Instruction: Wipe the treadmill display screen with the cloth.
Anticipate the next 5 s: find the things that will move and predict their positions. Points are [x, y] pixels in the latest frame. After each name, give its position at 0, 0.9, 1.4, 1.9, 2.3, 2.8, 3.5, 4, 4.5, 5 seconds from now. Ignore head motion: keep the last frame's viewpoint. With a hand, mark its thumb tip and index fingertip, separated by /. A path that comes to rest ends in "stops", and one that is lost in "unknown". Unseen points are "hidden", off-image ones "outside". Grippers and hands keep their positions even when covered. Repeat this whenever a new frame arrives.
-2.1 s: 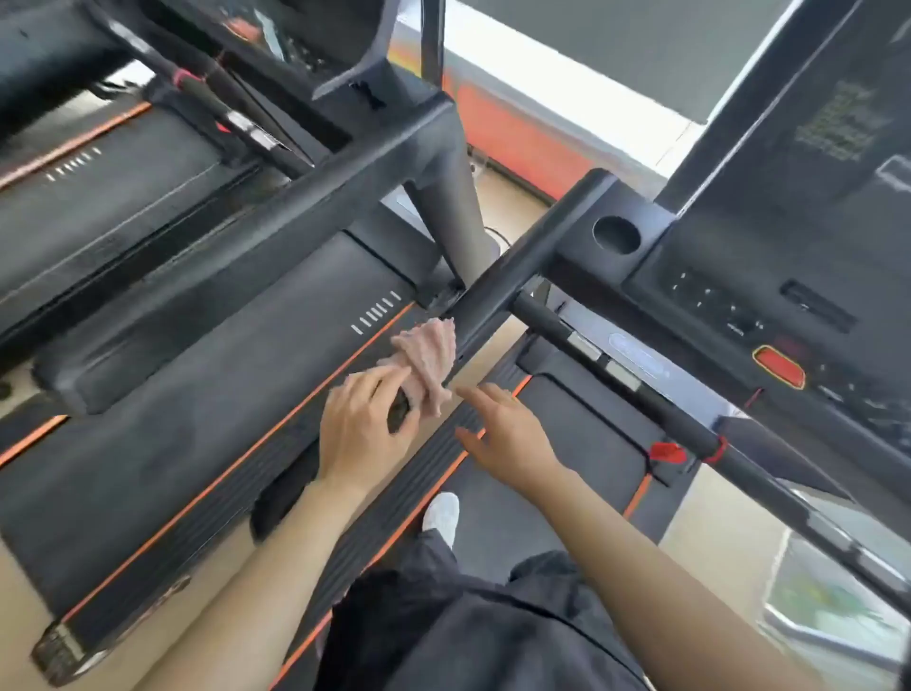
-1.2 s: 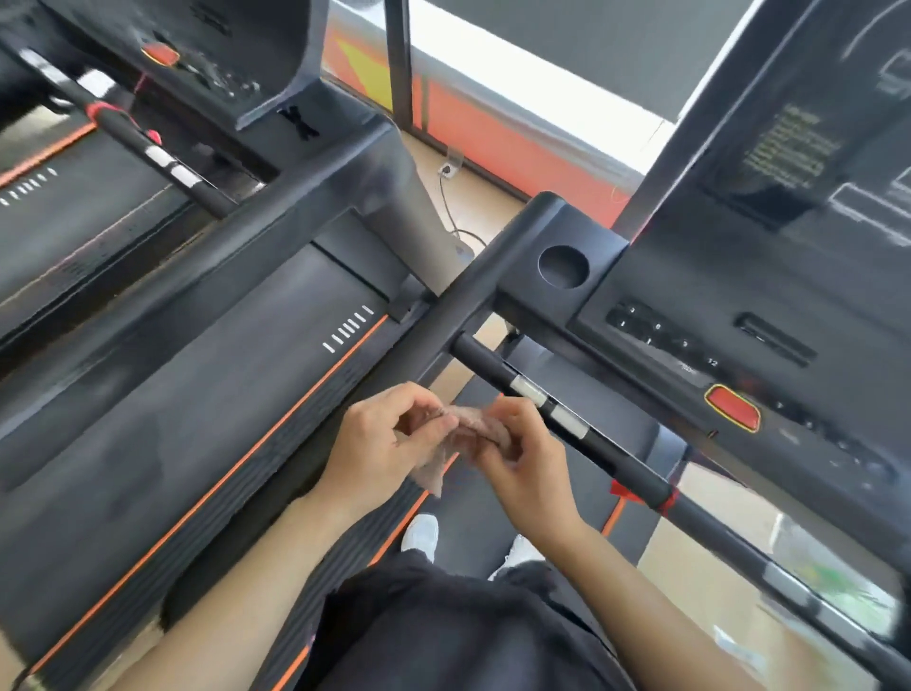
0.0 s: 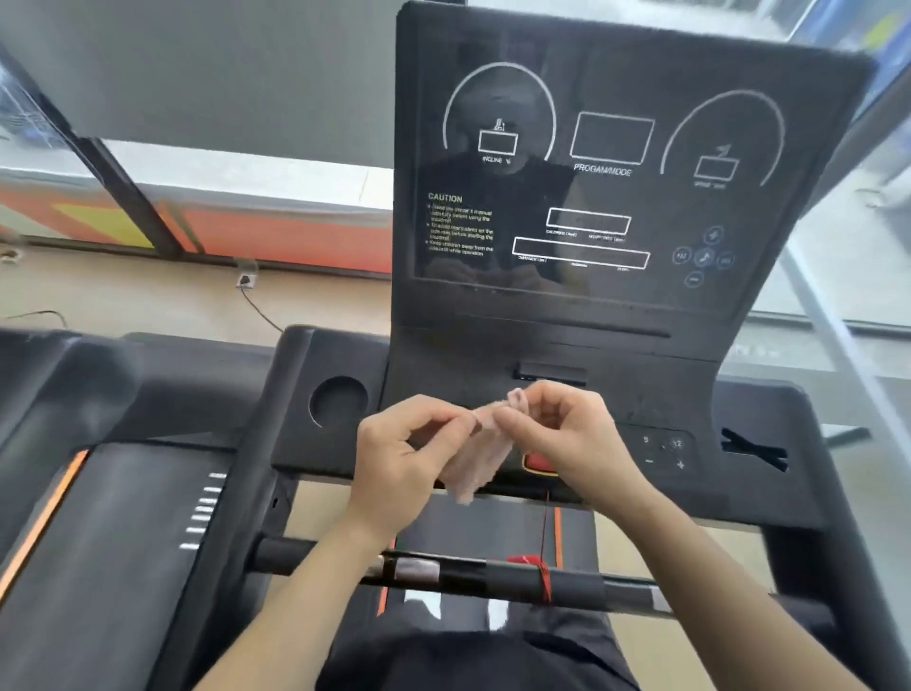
pink cleaning cloth: [480, 447] [426, 317] [432, 277] [439, 272] [453, 140] [516, 152] [555, 163] [611, 163] [601, 270] [714, 98]
left hand: [462, 418]/[470, 424] [390, 247]/[399, 249] [380, 262]/[385, 267] [386, 285]/[387, 287] [396, 316]/[390, 284] [411, 328]/[391, 286] [448, 358]/[412, 292] [496, 361]/[503, 320] stops
right hand: [497, 410]/[509, 425] [487, 325]/[469, 312] [477, 240]/[460, 237] [441, 310]/[407, 274] [429, 197]/[415, 133] [480, 200]/[487, 130] [516, 201]/[537, 137] [560, 187]/[612, 131] [554, 295]/[593, 242] [651, 131]/[714, 66]

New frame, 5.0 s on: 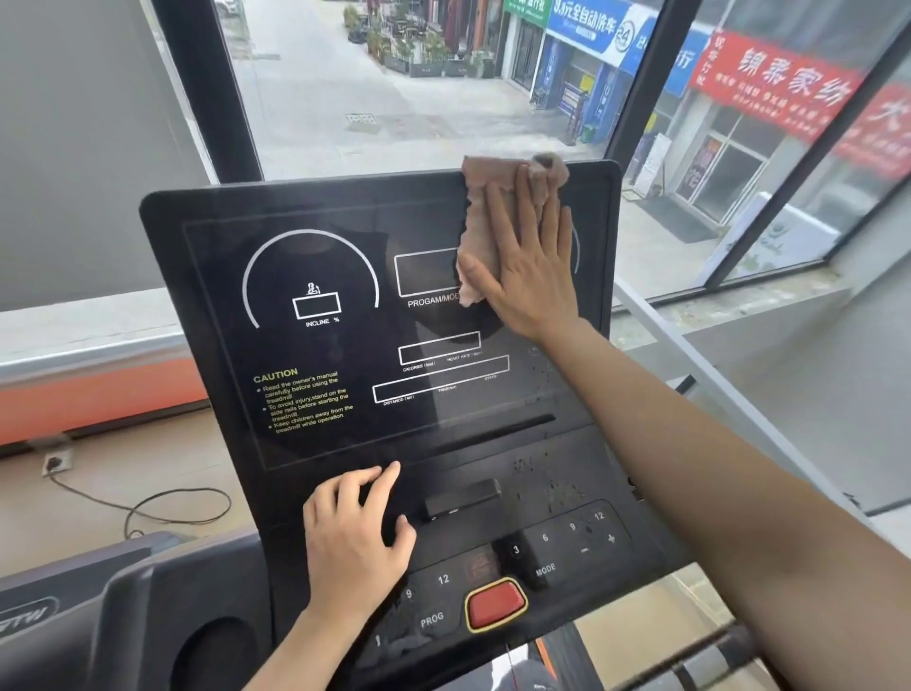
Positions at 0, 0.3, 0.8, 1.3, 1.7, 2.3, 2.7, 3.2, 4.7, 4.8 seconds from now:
pink cleaning cloth: [510, 217] [546, 348] [553, 375] [568, 364] [594, 223] [585, 397] [538, 440] [472, 464] [413, 526] [431, 518]
left hand: [395, 520]/[389, 473] [409, 518]/[396, 472] [534, 448]/[554, 408] [573, 395]/[597, 366] [600, 258]/[626, 209] [594, 438]/[610, 408] [527, 481]/[552, 433] [463, 514]/[473, 459] [466, 583]/[446, 518] [477, 581]/[459, 516]
right hand: [467, 254]/[499, 189] [507, 368]/[545, 317] [580, 402]/[565, 352] [584, 438]/[605, 390] [590, 450]/[607, 400] [601, 485]/[606, 455] [594, 490]/[600, 461] [543, 492]/[551, 449] [546, 525]/[546, 475] [557, 525]/[558, 476]

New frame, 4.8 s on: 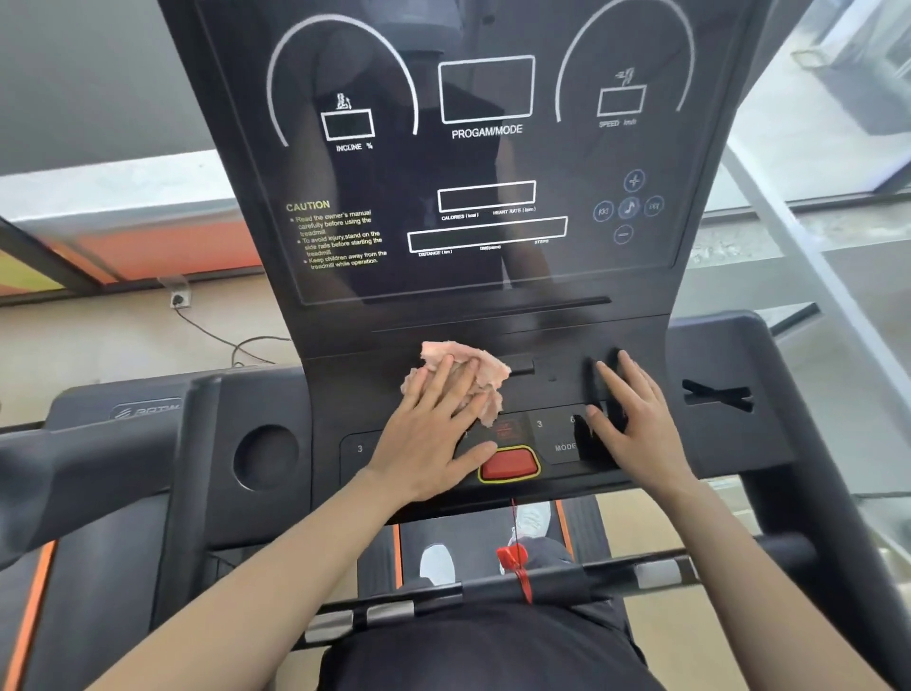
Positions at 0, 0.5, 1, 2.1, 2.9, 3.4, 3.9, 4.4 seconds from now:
pink cleaning cloth: [458, 379] [563, 366] [665, 374] [650, 418] [521, 435] [408, 448] [350, 487] [381, 453]
left hand: [493, 441]/[487, 383] [604, 434]/[592, 369] [688, 439]/[698, 391] [584, 464]/[563, 395] [424, 505]/[383, 435] [346, 512]/[311, 461] [314, 542]/[270, 501] [318, 557]/[270, 504]
right hand: [588, 410]/[601, 364] [649, 423]/[659, 385] [709, 448]/[714, 425] [606, 461]/[616, 409] [478, 516]/[491, 434] [387, 548]/[383, 461] [366, 547]/[327, 502] [362, 500]/[354, 452]

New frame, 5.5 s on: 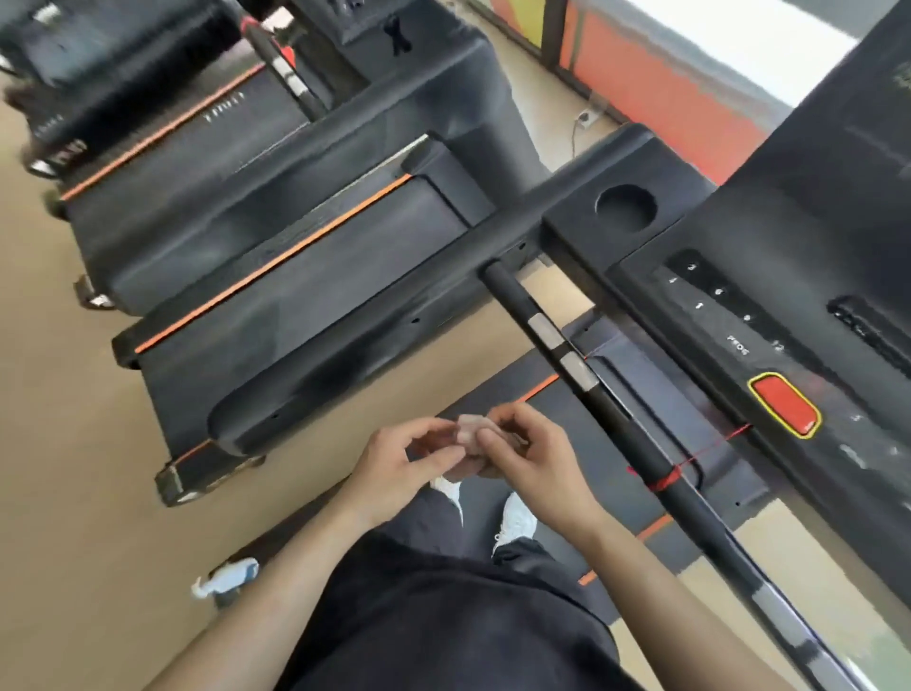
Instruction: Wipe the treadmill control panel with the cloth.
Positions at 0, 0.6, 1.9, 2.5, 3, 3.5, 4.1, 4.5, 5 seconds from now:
pink cleaning cloth: [473, 439] [154, 522] [13, 220] [124, 59] outside outside outside stops
left hand: [457, 450]/[465, 434] [148, 494]/[150, 502] outside [121, 31]/[116, 28] outside outside outside outside outside
right hand: [483, 430]/[489, 434] [170, 494]/[173, 483] [63, 212]/[59, 212] [134, 95]/[122, 91] outside outside outside outside outside

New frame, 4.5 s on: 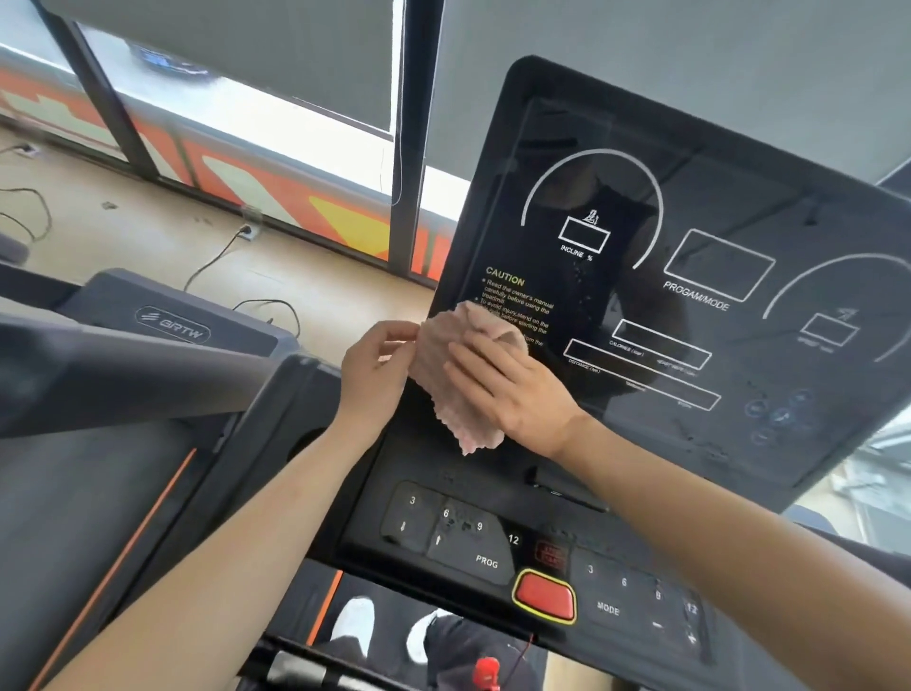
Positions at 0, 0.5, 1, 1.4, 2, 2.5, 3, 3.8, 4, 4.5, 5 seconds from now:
pink cleaning cloth: [467, 370] [466, 368] [505, 281] [631, 191] [582, 354] [721, 217] [641, 380] [840, 274] [754, 375] [777, 382] [902, 338]
left hand: [409, 345]/[421, 334] [402, 357]/[422, 338] [417, 386]/[419, 344] [429, 402]/[420, 347] [432, 405]/[416, 348] [440, 419]/[417, 347] [496, 456]/[507, 407] [526, 468]/[544, 427] [529, 465]/[546, 425] [535, 455]/[547, 426] [534, 450]/[544, 425]
right hand: [482, 372]/[462, 349] [440, 403]/[425, 340] [469, 327]/[466, 249] [563, 223]/[621, 135] [528, 392]/[562, 321] [637, 231]/[718, 159] [578, 392]/[645, 346] [769, 268]/[870, 225] [681, 370]/[783, 340] [707, 370]/[795, 341] [855, 338]/outside

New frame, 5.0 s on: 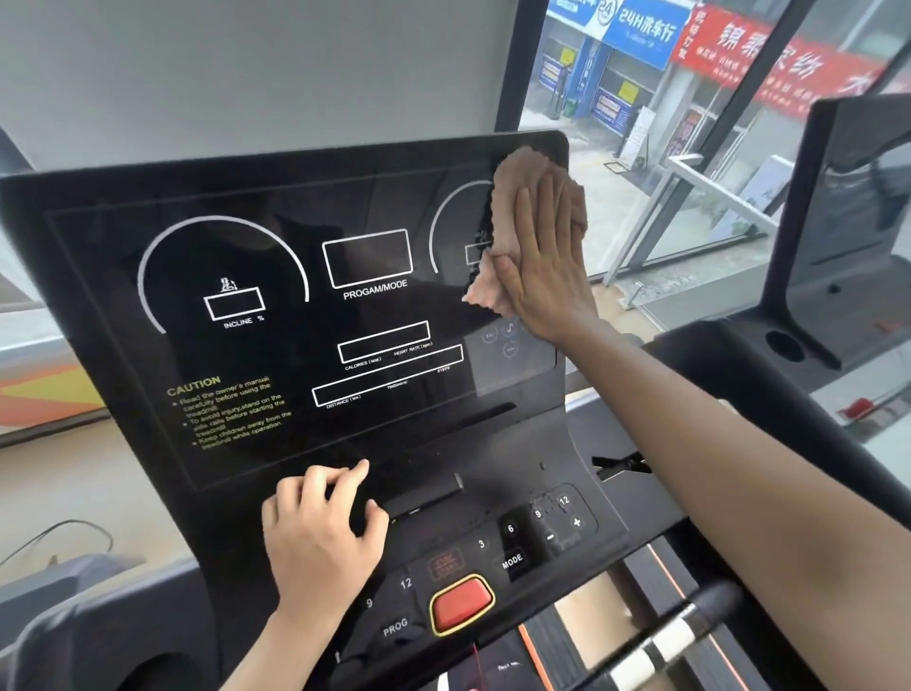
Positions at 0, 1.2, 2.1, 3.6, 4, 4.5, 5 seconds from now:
pink cleaning cloth: [527, 228] [563, 429] [487, 440] [276, 586] [368, 544] [457, 488] [554, 462]
left hand: [363, 500]/[357, 470] [558, 453]/[585, 419] [465, 463]/[489, 425] [305, 654]/[281, 580] [402, 602]/[400, 532] [478, 555]/[481, 494] [573, 519]/[576, 464]
right hand: [502, 247]/[531, 194] [580, 461]/[586, 428] [561, 489]/[571, 465] [484, 536]/[487, 489] [545, 551]/[555, 508] [548, 556]/[553, 508] [588, 582]/[589, 566]

